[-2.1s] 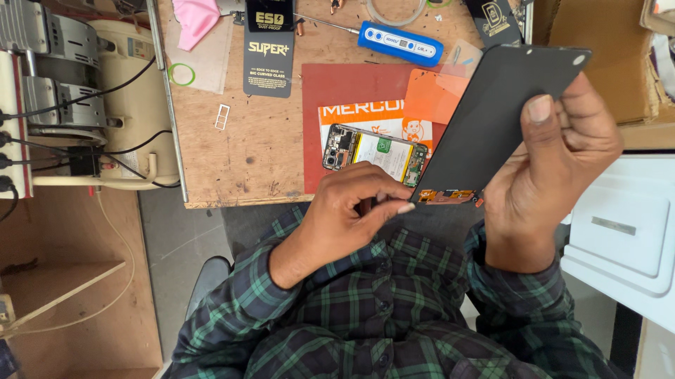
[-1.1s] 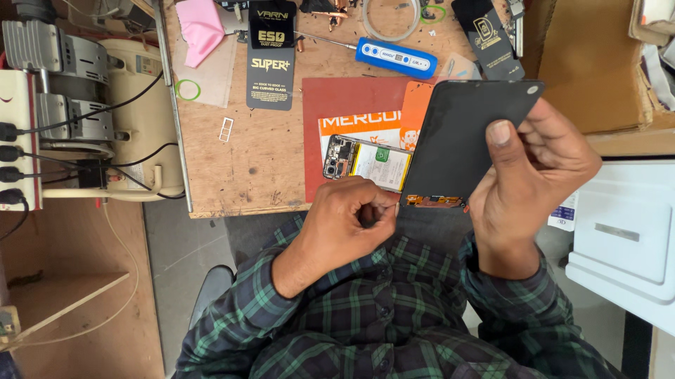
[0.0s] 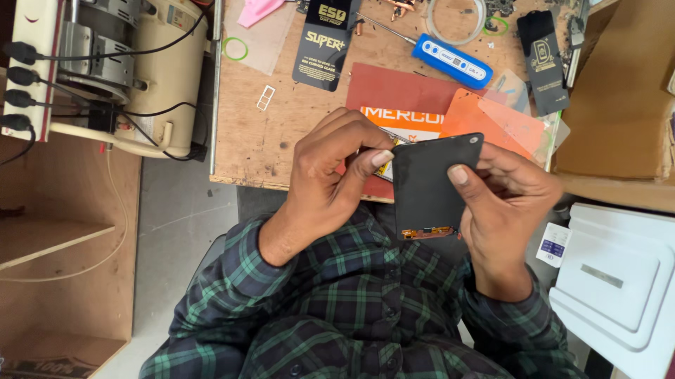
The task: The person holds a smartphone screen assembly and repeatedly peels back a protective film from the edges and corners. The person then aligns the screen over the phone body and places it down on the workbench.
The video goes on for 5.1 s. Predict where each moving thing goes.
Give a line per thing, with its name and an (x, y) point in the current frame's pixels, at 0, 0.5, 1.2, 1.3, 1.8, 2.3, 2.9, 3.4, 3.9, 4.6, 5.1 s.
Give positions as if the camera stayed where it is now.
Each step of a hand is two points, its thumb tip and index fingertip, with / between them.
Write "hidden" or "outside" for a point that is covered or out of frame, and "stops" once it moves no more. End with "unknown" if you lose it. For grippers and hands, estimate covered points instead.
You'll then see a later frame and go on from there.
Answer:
black smartphone screen assembly: (432, 186) (427, 191) (389, 184) (390, 184) (390, 190) (390, 190) (389, 190) (370, 174) (387, 190) (397, 191) (394, 191)
left hand: (392, 154)/(386, 152) (378, 138)/(371, 152) (384, 196)/(388, 168) (386, 196)/(392, 170) (365, 197)/(385, 180) (369, 199)/(377, 181) (368, 201)/(378, 181) (376, 175)/(361, 166) (396, 192)/(394, 170) (385, 198)/(389, 176) (380, 198)/(391, 182)
right hand: (455, 168)/(465, 150) (451, 173)/(465, 150) (438, 183)/(436, 174) (436, 186)/(434, 175) (429, 194)/(430, 181) (429, 199)/(431, 184) (423, 193)/(422, 182) (458, 184)/(457, 184) (465, 181)/(466, 170) (450, 196)/(450, 182) (439, 193)/(446, 182)

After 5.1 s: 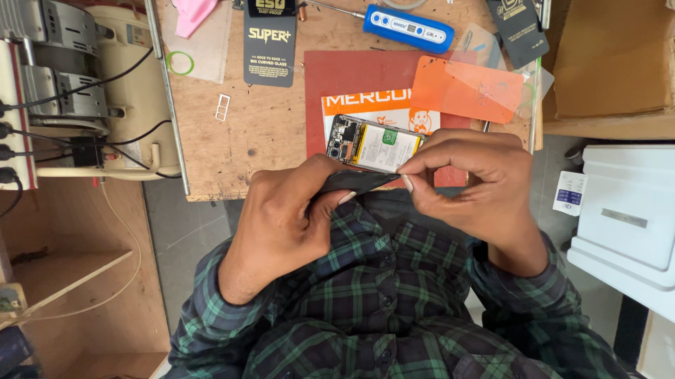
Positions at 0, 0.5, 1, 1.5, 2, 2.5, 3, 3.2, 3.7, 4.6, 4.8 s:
left hand: (341, 193)/(346, 176) (352, 177)/(332, 173) (346, 180)/(333, 176) (335, 189)/(334, 177) (338, 184)/(331, 177) (335, 187)/(338, 178) (346, 180)/(335, 179) (348, 181)/(337, 179) (357, 183)/(340, 174) stops
right hand: (406, 175)/(409, 164) (418, 159)/(418, 148) (410, 168)/(411, 155) (402, 166)/(409, 159) (404, 169)/(404, 156) (400, 174)/(406, 167) (415, 169)/(414, 155) (411, 170)/(412, 157) (410, 168)/(410, 160) (402, 175)/(406, 170) (397, 175)/(401, 172)

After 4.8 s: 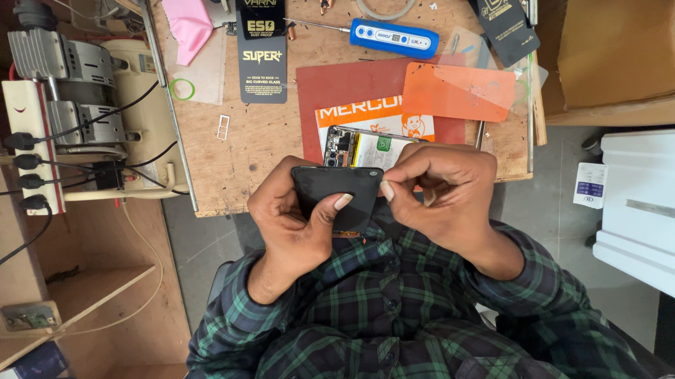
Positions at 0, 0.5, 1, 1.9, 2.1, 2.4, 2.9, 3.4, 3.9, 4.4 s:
black smartphone screen assembly: (337, 197) (316, 190) (304, 188) (287, 188) (284, 188) (275, 186) (256, 179) (267, 171) (286, 176) (283, 185)
left hand: (344, 190)/(327, 181) (318, 184)/(295, 175) (303, 179)/(275, 169) (288, 181)/(259, 179) (284, 181)/(255, 180) (272, 183)/(244, 179) (247, 174)/(215, 164) (256, 162)/(229, 138) (278, 167)/(255, 152) (281, 178)/(256, 173)
right hand: (386, 182)/(389, 179) (362, 199)/(366, 197) (356, 208)/(362, 206) (354, 214)/(358, 213) (354, 215)/(358, 214) (351, 215)/(357, 214) (354, 220)/(358, 215) (368, 193)/(364, 193) (360, 205)/(355, 195) (360, 209)/(357, 201)

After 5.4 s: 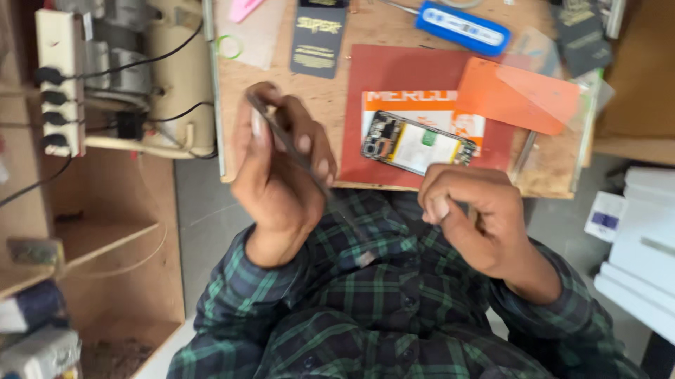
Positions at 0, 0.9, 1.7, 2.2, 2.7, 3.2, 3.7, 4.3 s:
black smartphone screen assembly: (306, 166) (260, 189) (308, 194) (389, 319) (548, 149) (525, 129) (513, 135) (529, 131)
open phone body with exposed battery: (418, 146) (418, 146) (418, 146) (418, 146) (424, 151) (423, 153) (423, 154) (424, 160)
orange and white Mercury packet: (422, 108) (422, 108) (422, 108) (422, 108) (422, 108) (422, 108) (422, 108) (431, 119)
left hand: (256, 126)/(286, 115) (247, 129)/(267, 154) (250, 126)/(323, 165) (93, 206)/(201, 159) (395, 165)/(394, 133) (392, 135)/(390, 126) (383, 166)/(387, 137) (403, 186)/(391, 143)
right hand: (438, 203)/(441, 216) (455, 196)/(448, 199) (396, 227)/(390, 198) (394, 290)/(399, 283) (547, 157)/(548, 145) (518, 152)/(513, 139) (506, 159)/(506, 146) (522, 157)/(520, 141)

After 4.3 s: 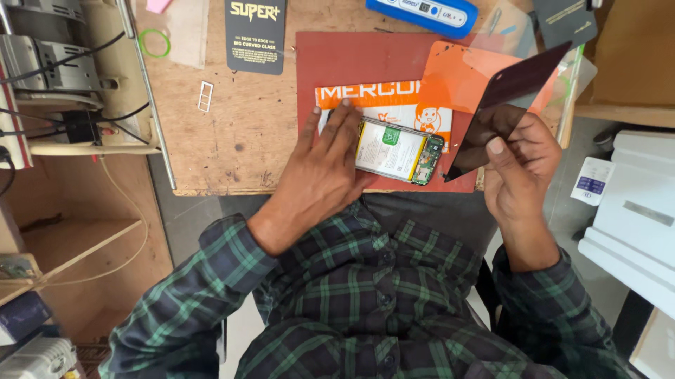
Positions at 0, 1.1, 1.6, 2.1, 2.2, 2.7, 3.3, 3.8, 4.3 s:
black smartphone screen assembly: (502, 109) (375, 83) (362, 80) (349, 83) (350, 83) (350, 85) (347, 85) stops
open phone body with exposed battery: (386, 149) (335, 124) (331, 119) (331, 120) (331, 120) (330, 122) (326, 122) stops
orange and white Mercury packet: (386, 106) (335, 94) (397, 144) stops
left hand: (367, 176)/(351, 129) (372, 204)/(382, 150) (382, 202)/(386, 147) (383, 196)/(387, 143) (385, 193)/(387, 142) (384, 183)/(387, 145) (383, 182)/(384, 141) (377, 172)/(382, 138) (373, 173)/(381, 138)
right hand: (494, 141)/(493, 121) (399, 122)/(413, 54) (392, 117)/(395, 44) (384, 119)/(389, 53) (385, 119)/(388, 52) (384, 122)/(390, 55) (383, 121)/(388, 55) (382, 120)/(385, 55) (386, 118)/(381, 67)

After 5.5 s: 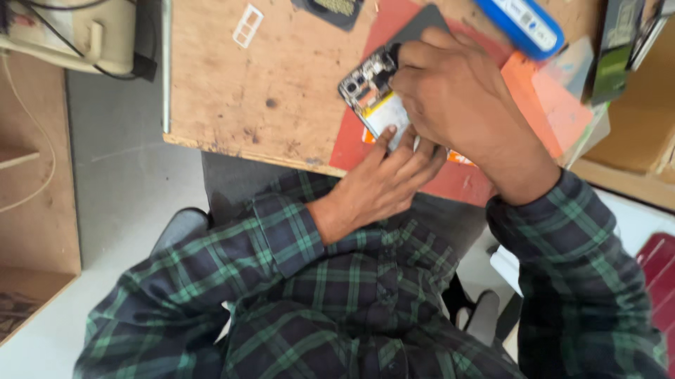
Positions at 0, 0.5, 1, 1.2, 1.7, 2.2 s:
right hand: (404, 97)/(404, 88) (413, 86)/(411, 84) (415, 93)/(405, 73) (412, 100)/(401, 78) (412, 105)/(397, 83) (410, 102)/(410, 92)

